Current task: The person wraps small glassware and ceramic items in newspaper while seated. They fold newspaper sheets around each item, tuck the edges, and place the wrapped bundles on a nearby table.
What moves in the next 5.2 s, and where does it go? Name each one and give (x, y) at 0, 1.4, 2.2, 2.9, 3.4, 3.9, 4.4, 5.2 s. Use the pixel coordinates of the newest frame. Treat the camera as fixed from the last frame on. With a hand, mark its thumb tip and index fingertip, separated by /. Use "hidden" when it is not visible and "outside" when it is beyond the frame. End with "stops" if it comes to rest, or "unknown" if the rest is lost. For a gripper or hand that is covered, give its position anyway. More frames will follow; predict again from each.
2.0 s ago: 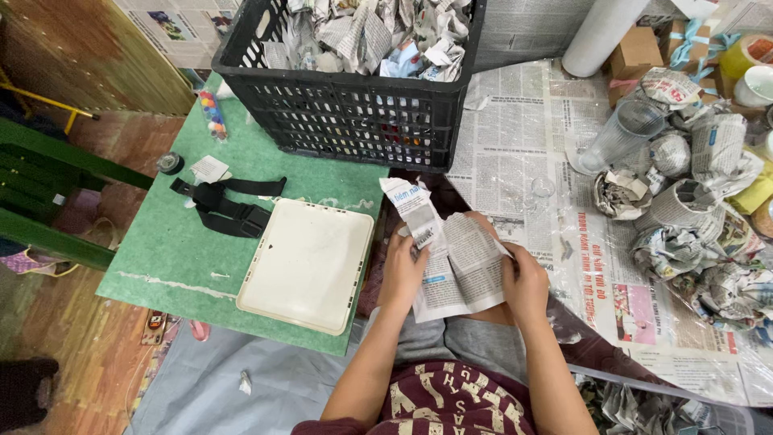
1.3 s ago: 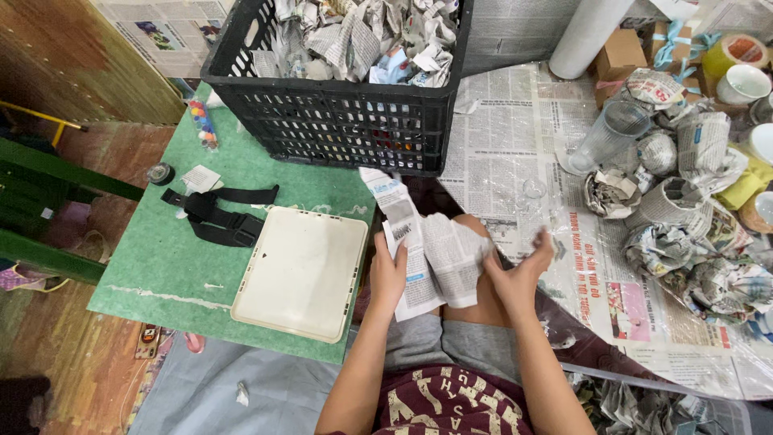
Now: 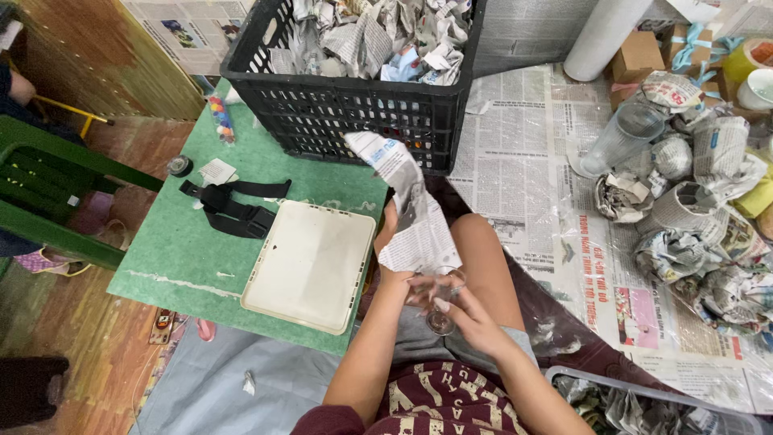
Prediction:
torn newspaper sheet with blue headline: (413, 211) (444, 255) (431, 251) (431, 241) (421, 234) (430, 237) (422, 237) (428, 231)
small clear glass: (442, 308) (427, 252) hidden hidden hidden hidden hidden hidden
left hand: (424, 222)/(403, 201) (418, 269)/(418, 265) (444, 282)/(415, 245) (440, 262)/(437, 250) (438, 261)/(431, 244) (423, 250)/(418, 233) (417, 259)/(406, 243) (416, 230)/(412, 212)
right hand: (437, 299)/(426, 291) (437, 256)/(438, 237) (450, 276)/(435, 252) (446, 320)/(449, 267) (443, 250)/(445, 237) (438, 282)/(445, 259) (440, 269)/(439, 249) (439, 265)/(440, 250)

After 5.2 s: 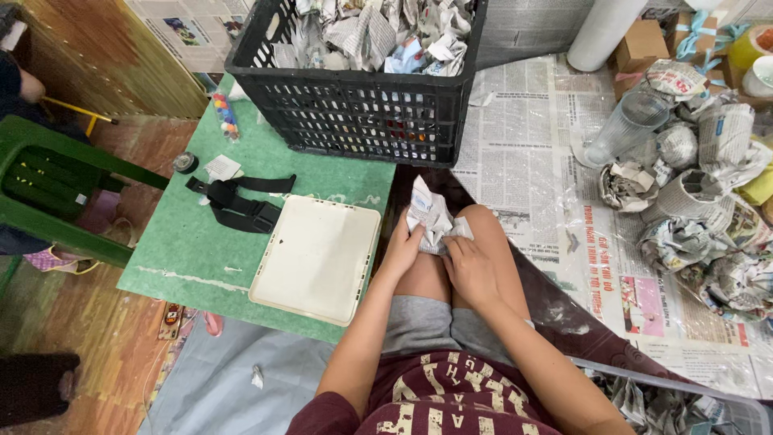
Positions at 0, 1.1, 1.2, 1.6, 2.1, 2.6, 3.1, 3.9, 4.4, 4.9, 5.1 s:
torn newspaper sheet with blue headline: (434, 222) (442, 239) (443, 239) (440, 232) (473, 247) (496, 247) (496, 254) (491, 255) (483, 245) (471, 248) (455, 241)
left hand: (422, 222)/(418, 204) (438, 234)/(441, 226) (440, 236)/(436, 225) (442, 234)/(438, 228) (462, 231)/(459, 209) (480, 245)/(483, 234) (481, 248)/(487, 234) (483, 244)/(477, 222) (477, 251)/(463, 225) (487, 250)/(455, 221) (470, 229)/(463, 224)
right hand: (445, 256)/(446, 241) (446, 257)/(447, 244) (447, 257)/(450, 248) (447, 260)/(448, 244) (478, 265)/(480, 246) (500, 267)/(503, 249) (497, 245)/(502, 238) (500, 245)/(505, 232) (497, 246)/(510, 241) (495, 234)/(502, 233) (475, 227)/(482, 223)

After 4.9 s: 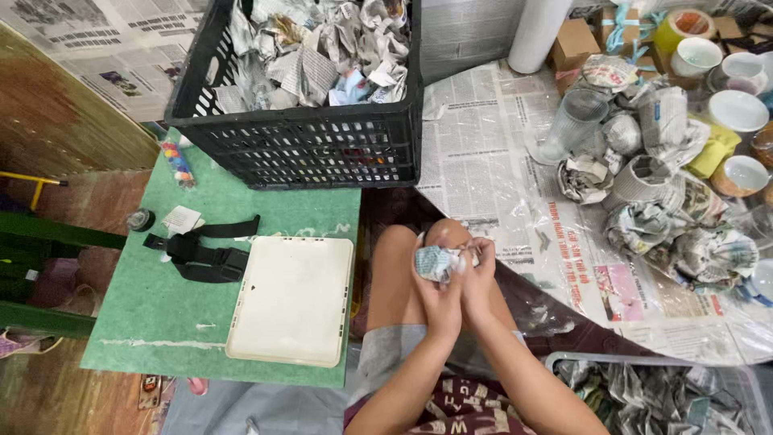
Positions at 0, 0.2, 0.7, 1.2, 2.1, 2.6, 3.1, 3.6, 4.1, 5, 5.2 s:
torn newspaper sheet with blue headline: (442, 262) (423, 259) (371, 257) (386, 251) (463, 235) (477, 202) (516, 178) (670, 73) (646, 94) hidden hidden
left hand: (457, 264)/(421, 239) (436, 246)/(428, 241) (398, 251)/(385, 240) (408, 261)/(393, 242) (484, 240)/(476, 221) (477, 189)/(482, 203) (523, 170)/(532, 171) (528, 172)/(530, 171) (527, 183)/(532, 182) (335, 79)/(285, 50) (298, 81)/(278, 70)
right hand: (463, 243)/(470, 241) (442, 240)/(447, 235) (403, 234)/(390, 235) (408, 242)/(399, 240) (473, 241)/(462, 233) (501, 221)/(504, 207) (517, 217)/(528, 193) (666, 123)/(686, 102) (643, 135)/(661, 118) (427, 68)/(426, 38) (374, 82)/(363, 45)

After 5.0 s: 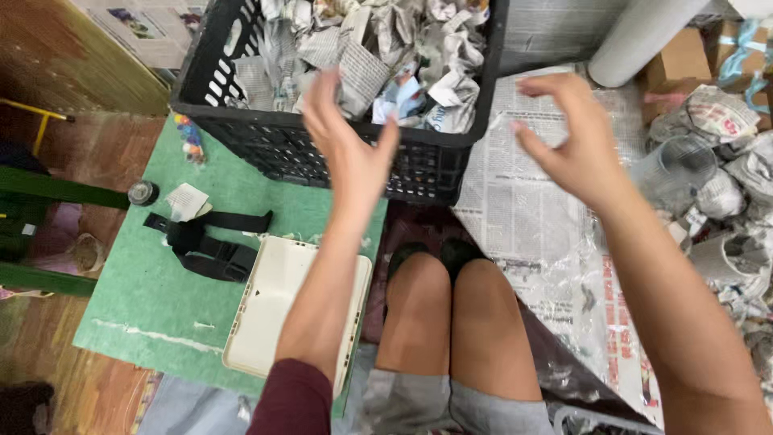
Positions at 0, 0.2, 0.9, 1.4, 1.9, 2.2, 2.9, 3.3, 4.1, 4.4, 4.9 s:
newspaper sheet with light blue panel: (356, 75) (343, 88) (343, 65) (378, 137) (502, 240) (489, 321) (476, 324) (471, 322) (467, 313) (460, 302) (445, 312)
tall clear ribbed glass: (668, 173) (668, 173) (668, 173) (668, 173) (668, 173) (668, 173) (668, 173) (668, 173) (702, 236) (560, 309) (493, 347)
left hand: (390, 119)/(332, 78) (342, 101)/(319, 83) (313, 73)/(319, 85) (318, 147)/(340, 118) (374, 246)/(384, 229) (398, 285)/(391, 292) (510, 374)/(521, 338) (520, 343)/(515, 306) (519, 337)/(499, 287) (517, 339)/(487, 284) (492, 330)/(474, 295)
right hand: (516, 126)/(525, 89) (440, 129)/(436, 83) (392, 56)/(394, 48) (434, 108)/(438, 97) (627, 228)/(636, 229) (596, 306)/(602, 297) (549, 300)/(559, 287) (641, 221)/(700, 206) (675, 246)/(730, 259) (580, 346)/(662, 279) (502, 367)/(516, 295)

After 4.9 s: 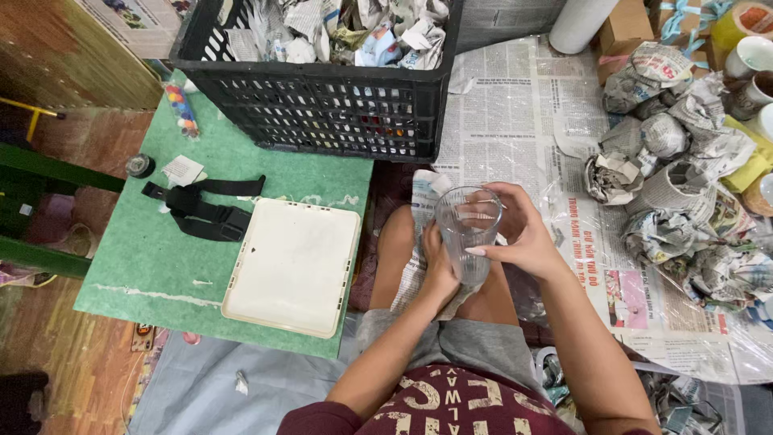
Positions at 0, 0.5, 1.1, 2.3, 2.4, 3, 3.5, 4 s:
newspaper sheet with light blue panel: (429, 242) (400, 239) (402, 240) (411, 241) (411, 239) (419, 239) (432, 225) (425, 233)
tall clear ribbed glass: (469, 236) (457, 238) (467, 242) (430, 268) (429, 267) (435, 283) (443, 282) (438, 290)
left hand: (472, 251)/(454, 220) (447, 265)/(433, 231) (461, 269)/(448, 236) (428, 304)/(415, 276) (422, 300)/(410, 264) (427, 309)/(419, 264) (416, 295)/(433, 261) (424, 305)/(431, 263)
right hand: (477, 250)/(485, 187) (463, 256)/(465, 197) (463, 263)/(482, 203) (419, 283)/(404, 245) (421, 285)/(404, 251) (428, 229)/(441, 201) (437, 188)/(450, 184) (444, 310)/(446, 274)

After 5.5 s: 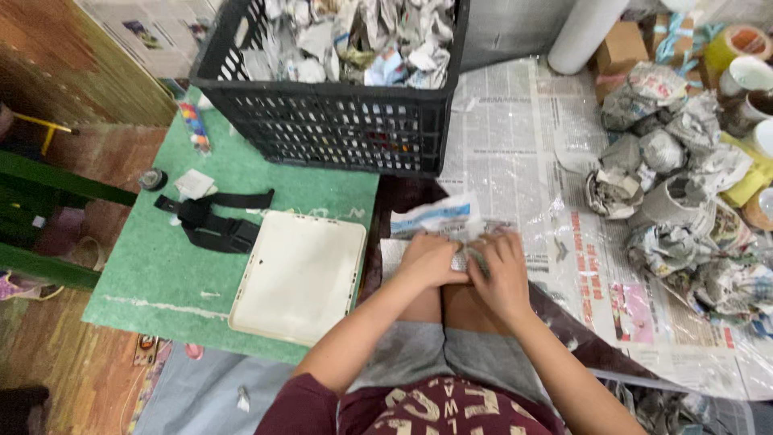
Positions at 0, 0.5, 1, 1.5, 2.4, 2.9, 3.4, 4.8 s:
newspaper sheet with light blue panel: (435, 236) (427, 229) (430, 227) (430, 234) (443, 201) (446, 201) (443, 195) (455, 206)
tall clear ribbed glass: (461, 256) (455, 250) (455, 243) (448, 240) (447, 213) (447, 210) (444, 202) (457, 210)
left hand: (466, 275)/(453, 246) (467, 252)/(464, 223) (454, 236)/(443, 232) (460, 220)/(457, 200) (466, 241)/(450, 213) (460, 243)/(445, 201) (456, 234)/(439, 186) (462, 237)/(448, 185)
right hand: (474, 256)/(472, 236) (458, 284)/(463, 243) (458, 273)/(468, 230) (451, 268)/(466, 225) (434, 247)/(469, 195) (463, 261)/(481, 166) (447, 211)/(453, 185) (429, 37)/(451, 11)

